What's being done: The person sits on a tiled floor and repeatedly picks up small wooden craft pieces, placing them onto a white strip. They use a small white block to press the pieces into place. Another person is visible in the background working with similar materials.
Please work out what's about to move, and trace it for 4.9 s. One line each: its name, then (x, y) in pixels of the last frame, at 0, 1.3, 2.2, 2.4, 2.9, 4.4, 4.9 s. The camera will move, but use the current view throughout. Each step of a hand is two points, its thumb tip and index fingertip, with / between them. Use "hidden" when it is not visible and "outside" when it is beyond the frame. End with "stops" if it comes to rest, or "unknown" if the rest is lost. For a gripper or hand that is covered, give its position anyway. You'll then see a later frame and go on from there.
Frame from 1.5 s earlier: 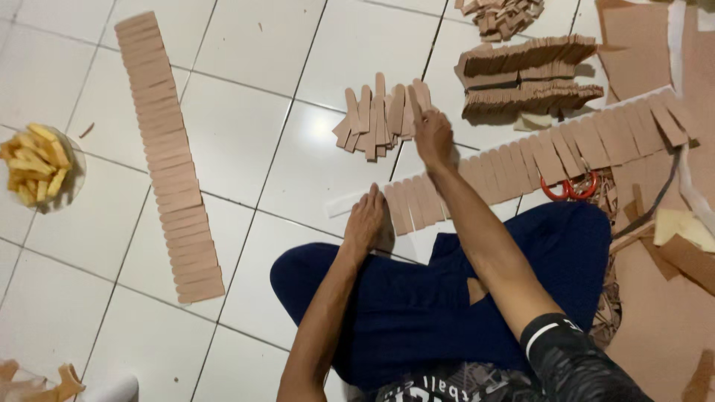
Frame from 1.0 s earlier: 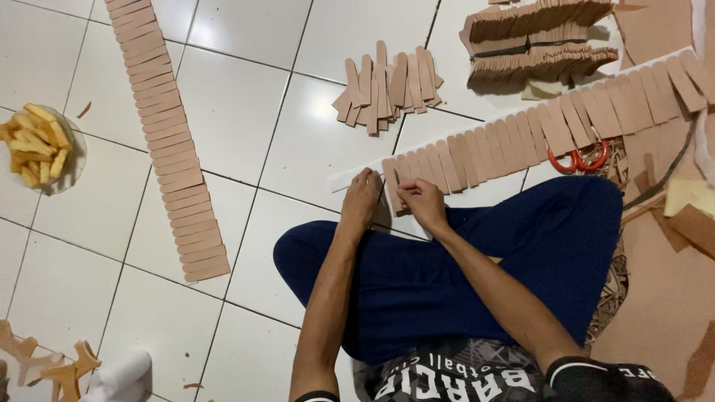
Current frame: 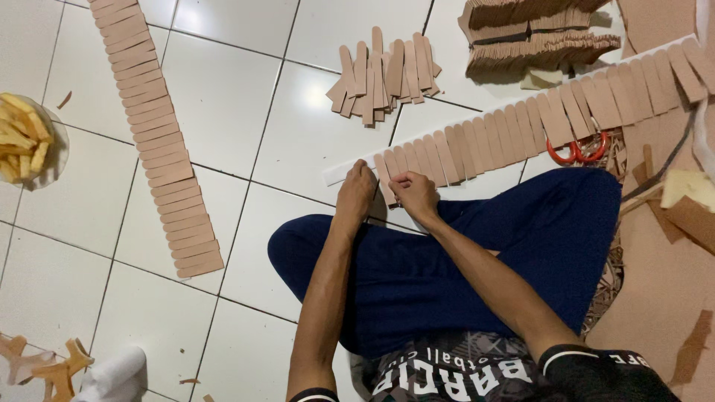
white strip with tan fringe pieces: (520, 131) (521, 129) (521, 125) (519, 126) (520, 126) (496, 141) (508, 136)
tan round-ended craft piece: hidden (427, 66) (381, 182) (381, 182) (381, 183) hidden hidden
left hand: (365, 185)/(366, 169) (378, 186)/(377, 165) (369, 182)/(365, 168) (368, 183)/(366, 171) (375, 190)/(373, 164) (322, 164)/(322, 160) (301, 163)/(301, 161)
right hand: (391, 183)/(393, 183) (418, 75)/(433, 68) (389, 187)/(391, 184) (388, 187)/(390, 183) (388, 187)/(392, 184) (473, 134)/(492, 121) (581, 114)/(613, 103)

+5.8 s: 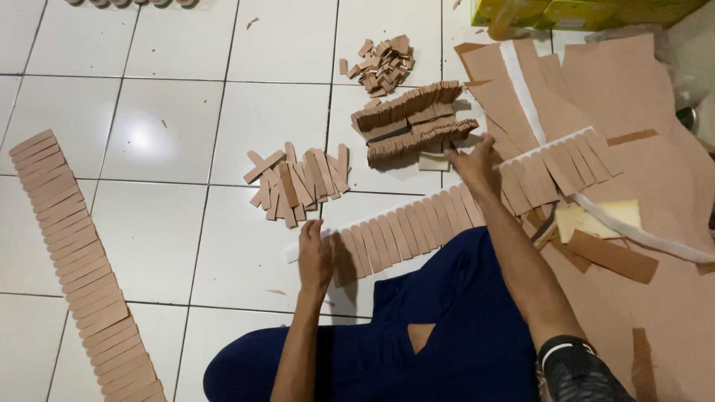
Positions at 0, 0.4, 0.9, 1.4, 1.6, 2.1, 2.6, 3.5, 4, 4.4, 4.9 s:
white strip with tan fringe pieces: (458, 208) (453, 213) (453, 213) (453, 213) (457, 208) (462, 180) (443, 185) (449, 180) (453, 176) stops
bundled stack of tan pieces: (413, 124) (412, 122) (410, 88) (412, 98) stops
tan round-ended craft piece: hidden hidden hidden hidden hidden hidden hidden (347, 164) (372, 156) (353, 259) (349, 256)
left hand: (332, 237)/(319, 221) (373, 164)/(362, 140) (364, 120)/(349, 103) (333, 230)/(329, 211) (301, 261)/(294, 242) (294, 247)/(299, 236) (304, 250)/(306, 240) (309, 243)/(308, 236) (336, 257)/(332, 241) (335, 264)/(337, 243) (331, 261)/(332, 243)
right hand: (447, 154)/(483, 139) (448, 144)/(464, 128) (438, 130)/(459, 111) (460, 180)/(459, 161) (485, 174)/(487, 164) (476, 142)/(476, 125) (438, 145)/(442, 132) (392, 197)/(396, 183) (374, 165)/(376, 160) (356, 260)/(360, 255) (354, 256)/(357, 252)

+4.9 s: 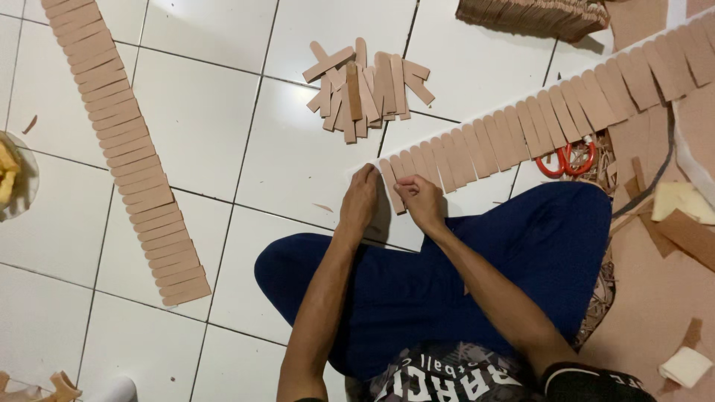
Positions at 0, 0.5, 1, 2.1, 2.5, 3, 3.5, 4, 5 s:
tan round-ended craft piece: hidden hidden hidden (403, 169) (387, 188) (385, 189) (385, 189) (399, 189) hidden
tan round-ended craft piece: hidden hidden hidden (419, 122) (419, 122) (419, 122) (419, 122) (419, 152) (391, 195)
left hand: (371, 188)/(377, 170) (370, 190)/(377, 170) (381, 188)/(383, 161) (371, 194)/(375, 173) (369, 192)/(371, 176) (368, 193)/(370, 174) (376, 196)/(378, 170) (377, 201)/(377, 177) (376, 204)/(370, 180)
right hand: (397, 187)/(400, 184) (396, 185)/(401, 184) (396, 180)/(403, 185) (408, 174)/(409, 168) (392, 191)/(395, 189) (390, 191)/(394, 190) (397, 165)/(404, 168) (421, 153)/(424, 149) (395, 192)/(398, 187)

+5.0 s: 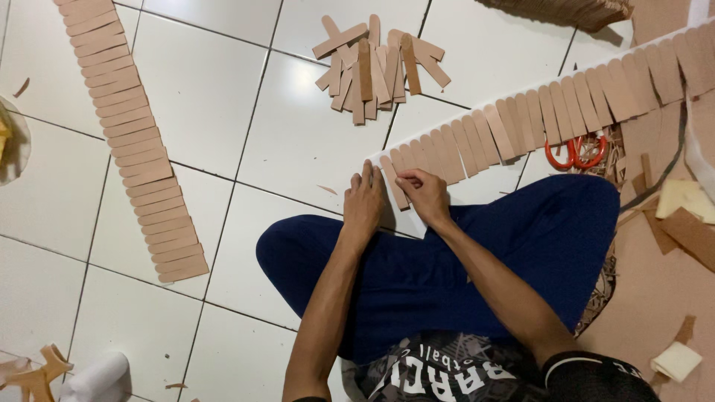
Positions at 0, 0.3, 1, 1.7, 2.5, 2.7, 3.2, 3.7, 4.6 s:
left hand: (377, 191)/(373, 166) (376, 193)/(374, 168) (373, 195)/(371, 171) (380, 190)/(382, 162) (365, 182)/(368, 164) (367, 178)/(368, 163) (366, 184)/(369, 162) (367, 187)/(377, 164) (334, 162)/(328, 151)
right hand: (399, 180)/(401, 175) (398, 179)/(402, 175) (395, 178)/(399, 175) (405, 143)/(411, 144) (404, 175)/(404, 172) (393, 182)/(394, 179) (392, 181)/(394, 179) (392, 181)/(394, 179) (340, 120)/(358, 65)

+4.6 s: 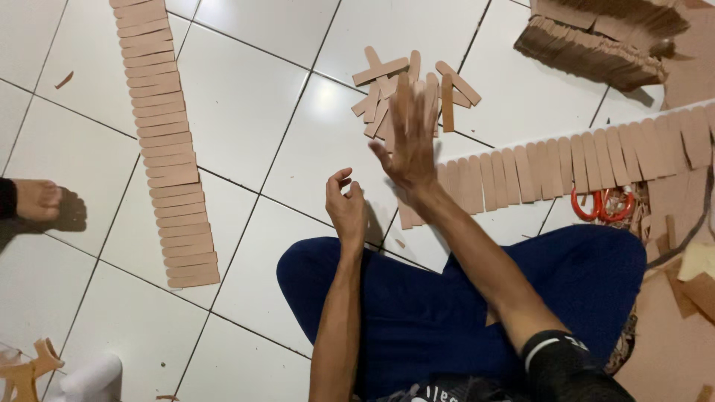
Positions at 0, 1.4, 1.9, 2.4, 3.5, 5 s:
white strip with tan fringe pieces: (575, 162) (564, 170) (541, 119) (236, 66) (180, 121) (180, 121)
plain white strip: outside outside outside outside outside (555, 219)
left hand: (355, 184)/(350, 173) (366, 207)/(361, 204) (342, 165)/(335, 150) (206, 252)/(196, 246) (338, 171)/(336, 163) (563, 240)/(553, 222)
right hand: (369, 145)/(393, 95) (622, 128)/(619, 115) unknown

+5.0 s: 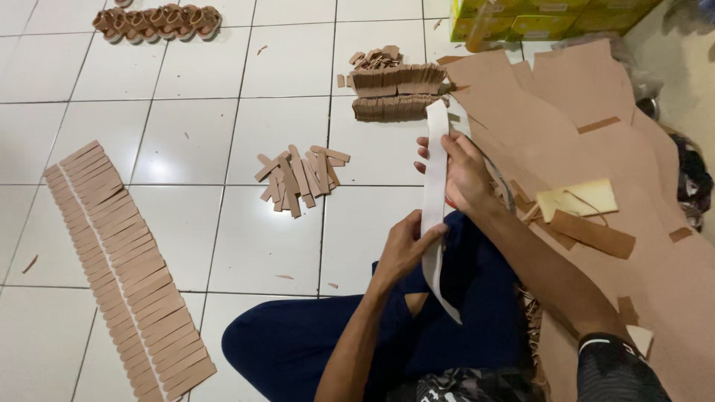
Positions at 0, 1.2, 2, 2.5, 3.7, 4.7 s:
plain white strip: (433, 212) (312, 267) (265, 288) (239, 309) (235, 311) (234, 313)
tan round-ended craft piece: (331, 153) (343, 157) (377, 195) (383, 209) (367, 248) (371, 249)
left hand: (446, 225)/(441, 217) (264, 281)/(249, 272) (330, 249)/(317, 228) (342, 244)/(341, 228) (349, 250)/(348, 235) (355, 256)/(354, 229)
right hand: (446, 136)/(433, 135) (349, 165)/(352, 149) (376, 205)/(379, 206) (380, 223)/(382, 217) (365, 241)/(370, 240) (366, 240)/(372, 240)

